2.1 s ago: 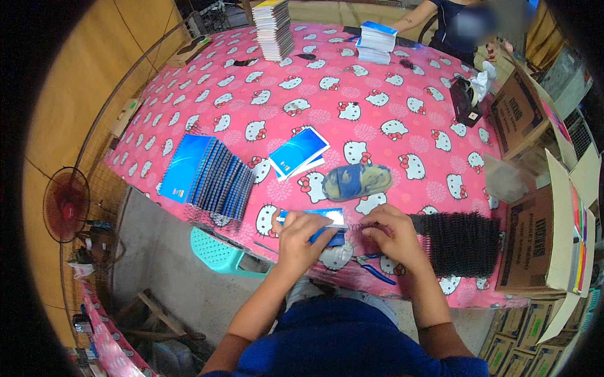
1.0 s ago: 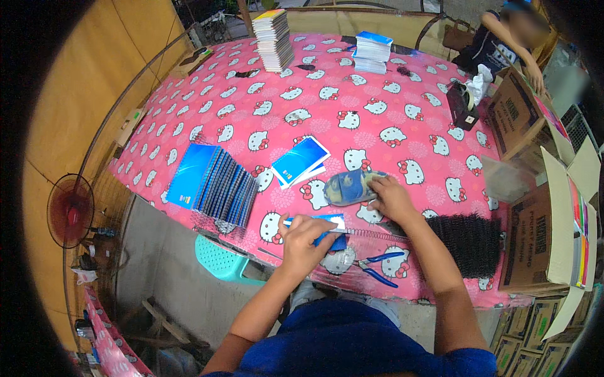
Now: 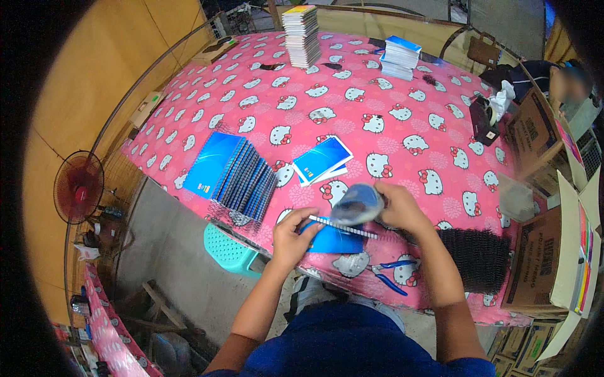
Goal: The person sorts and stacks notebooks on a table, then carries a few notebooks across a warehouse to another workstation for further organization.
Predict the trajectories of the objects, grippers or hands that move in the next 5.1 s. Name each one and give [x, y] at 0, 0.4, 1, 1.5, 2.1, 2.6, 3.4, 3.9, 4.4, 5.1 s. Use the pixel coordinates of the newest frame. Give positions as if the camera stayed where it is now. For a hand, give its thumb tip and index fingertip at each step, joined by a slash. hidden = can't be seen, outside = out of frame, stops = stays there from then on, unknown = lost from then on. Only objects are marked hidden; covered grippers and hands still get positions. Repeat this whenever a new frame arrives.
blue and beige slipper: [359, 205] [378, 197] [382, 199] [382, 199] [382, 199] [382, 199] [382, 199] [382, 199] [382, 199] [399, 216]
blue notebook: [335, 234] [337, 231] [328, 236] [276, 241] [219, 162] [211, 165] stops
blue notebook: [332, 246] [332, 246] [332, 246] [332, 246] [332, 246] [332, 246] [338, 234] stops
black spiral coil: [346, 228] [356, 226] [335, 225] [275, 231] [238, 174] [226, 169] stops
black spiral coil: hidden hidden hidden hidden hidden hidden [388, 228] [380, 226] [368, 228] [365, 234]
left hand: [319, 227]/[315, 212] [319, 226]/[318, 214] [325, 231]/[325, 219] [272, 240]/[259, 225] [179, 174]/[192, 168] [311, 211]/[312, 194] [342, 230]/[340, 221] [347, 228]/[338, 221] [347, 231]/[339, 224] [344, 233]/[334, 225]
right hand: [378, 213]/[375, 197] [398, 201]/[399, 182] [331, 231]/[336, 215] [282, 240]/[269, 221] [237, 137]/[233, 126] [431, 244]/[444, 244] [381, 231]/[380, 221] [369, 225]/[368, 220] [361, 234]/[362, 222] [387, 225]/[381, 201]

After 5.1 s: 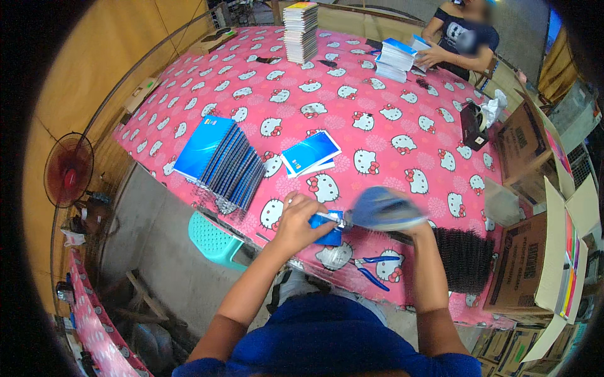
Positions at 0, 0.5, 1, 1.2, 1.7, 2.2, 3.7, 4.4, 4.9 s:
blue and beige slipper: [387, 210] [346, 194] [352, 178] [346, 191] stops
blue notebook: [324, 223] [316, 222] [322, 219] [325, 218] [320, 235] [325, 238] [200, 144] stops
blue notebook: hidden [314, 235] [314, 235] [314, 235] [314, 235] [314, 235] [324, 227] [318, 224] [315, 224]
black spiral coil: [352, 225] [334, 221] [334, 213] [331, 212] [324, 226] [326, 227] [215, 149] stops
left hand: [331, 223]/[322, 214] [306, 215]/[302, 198] [300, 211]/[300, 200] [307, 215]/[308, 205] [325, 231]/[328, 219] [325, 230]/[321, 218] [226, 206]/[214, 181] [336, 228]/[336, 222] [336, 228]/[335, 218]
right hand: [375, 218]/[370, 193] [365, 204]/[360, 186] [371, 198]/[371, 179] [357, 208]/[362, 174] [332, 229]/[336, 217] [334, 227]/[333, 221] [340, 229]/[354, 222] [419, 245]/[429, 243] [370, 234]/[370, 223]

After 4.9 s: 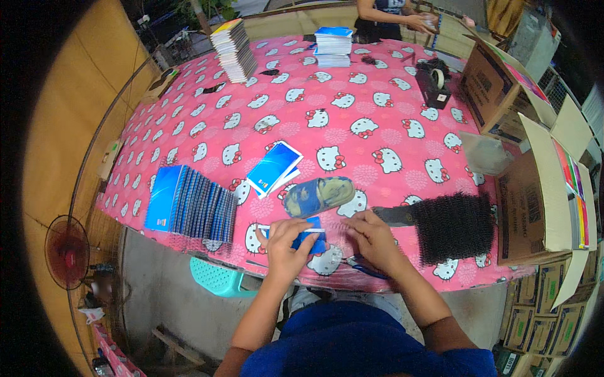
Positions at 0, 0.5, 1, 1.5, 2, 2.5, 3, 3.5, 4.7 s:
blue and beige slipper: [319, 196] [319, 196] [319, 196] [316, 196] [337, 202] [347, 201] [312, 200] [306, 194] [318, 186]
blue-handled cutting pliers: [366, 269] [366, 269] [366, 269] [366, 269] [366, 269] [366, 269] [366, 269] [366, 269] [351, 251]
blue notebook: [297, 237] [300, 237] [299, 236] [295, 238] [296, 237] [300, 236] [297, 234] [298, 232] [285, 217]
black spiral coil: [352, 227] [344, 228] [334, 228] [341, 228] [337, 225] [329, 229] [317, 224] [305, 226] [290, 207]
left hand: [314, 236]/[310, 226] [314, 235]/[312, 230] [311, 235]/[308, 228] [312, 238]/[305, 228] [309, 233]/[299, 225] [302, 236]/[294, 226] [291, 233]/[282, 224] [279, 231]/[271, 216] [285, 225]/[273, 225]
right hand: [350, 231]/[346, 220] [335, 232]/[332, 223] [317, 233]/[323, 221] [334, 201]/[332, 189] [348, 210]/[340, 191] [341, 211]/[328, 196] [331, 213]/[311, 193] [321, 205]/[303, 191] [355, 263]/[359, 242]

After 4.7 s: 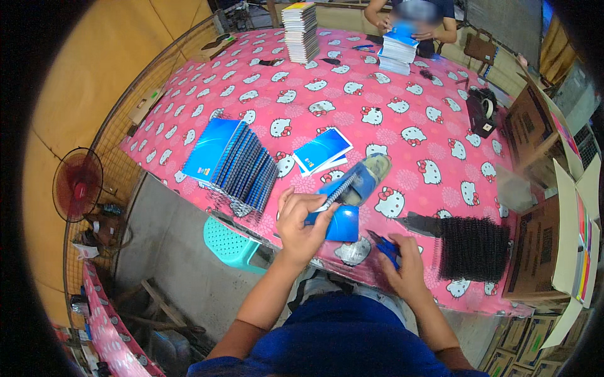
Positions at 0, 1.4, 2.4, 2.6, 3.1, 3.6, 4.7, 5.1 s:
blue-handled cutting pliers: [385, 247] hidden [396, 258] stops
blue notebook: [332, 198] [216, 152] [210, 148] stops
blue notebook: [340, 224] [340, 224] [323, 222] [325, 225] [330, 223] stops
black spiral coil: [341, 189] [236, 163] [225, 152] stops
black spiral coil: hidden hidden hidden hidden [385, 224] [379, 222] [367, 224] [370, 220]
left hand: [332, 205]/[321, 202] [177, 166]/[193, 153] [319, 222]/[301, 195] [341, 226]/[342, 217] [352, 223]/[349, 217] [351, 223]/[349, 217] [348, 224]/[348, 216] [352, 220]/[345, 209]
right hand: [382, 260]/[391, 241] [229, 128]/[231, 112] [342, 222]/[351, 215] [362, 230]/[368, 222] [389, 228]/[390, 215] [373, 226]/[370, 215] [364, 213]/[367, 205] [371, 190]/[372, 167]

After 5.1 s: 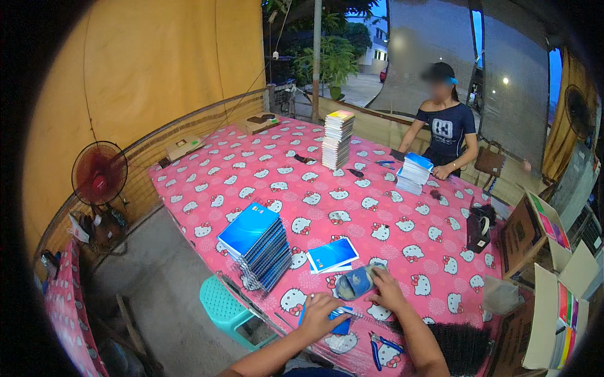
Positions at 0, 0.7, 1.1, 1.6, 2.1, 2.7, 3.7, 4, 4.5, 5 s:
blue and beige slipper: [360, 281] [369, 300] [358, 294] [355, 287] [367, 275] [375, 279] stops
blue-handled cutting pliers: [381, 348] [381, 348] [381, 348] [381, 348] [381, 348] [377, 341] [330, 318] [358, 324] [396, 337] [396, 337]
blue notebook: [328, 316] [335, 313] [331, 311] [334, 308] [340, 309] [330, 282] [322, 287] [299, 249] [251, 225] [256, 227]
black spiral coil: [363, 318] [361, 315] [345, 308] [343, 304] [347, 304] [335, 274] [332, 277] [296, 229] [262, 234] [268, 236]
left hand: [348, 314]/[344, 305] [347, 315]/[344, 299] [329, 304]/[330, 291] [318, 295]/[323, 288] [320, 294]/[322, 287] [325, 288]/[316, 279] [322, 298]/[315, 291] [268, 255]/[257, 254] [221, 225]/[214, 229] [309, 287]/[303, 268]
right hand: [369, 294]/[374, 275] [378, 314]/[379, 300] [372, 306]/[372, 291] [370, 300]/[368, 286] [379, 292]/[382, 278] [369, 357]/[376, 342] [342, 320]/[336, 308] [355, 329]/[362, 313] [348, 320]/[360, 313] [341, 316]/[353, 312]

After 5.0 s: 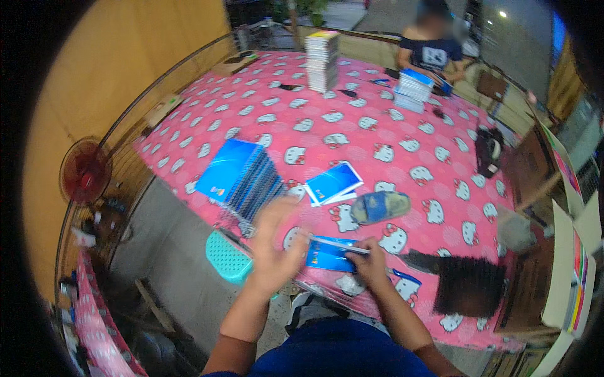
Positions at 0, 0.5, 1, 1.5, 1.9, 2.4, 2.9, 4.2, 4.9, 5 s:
blue and beige slipper: [380, 207] [380, 207] [380, 207] [380, 207] [380, 207] [380, 207] [380, 207] [399, 249] [361, 233] [375, 232]
black spiral coil: hidden [433, 276] [387, 260] [377, 260] [377, 261] [385, 262] [382, 259] [368, 264] [347, 258] [356, 258]
left hand: [301, 231]/[289, 209] [354, 258]/[356, 251] [354, 258]/[354, 249] [353, 259]/[352, 250] [348, 257]/[349, 249] [348, 260]/[348, 251] [349, 258]/[350, 249] [350, 264]/[346, 245] [322, 249]/[319, 235] [321, 250]/[319, 237]
right hand: [347, 254]/[360, 248] [438, 271]/[441, 269] [380, 264]/[379, 252] [368, 262]/[366, 249] [357, 261]/[363, 251] [439, 243]/[448, 240] [485, 247]/[482, 250] [382, 256]/[382, 235] [361, 247]/[359, 226] [362, 243]/[359, 221]

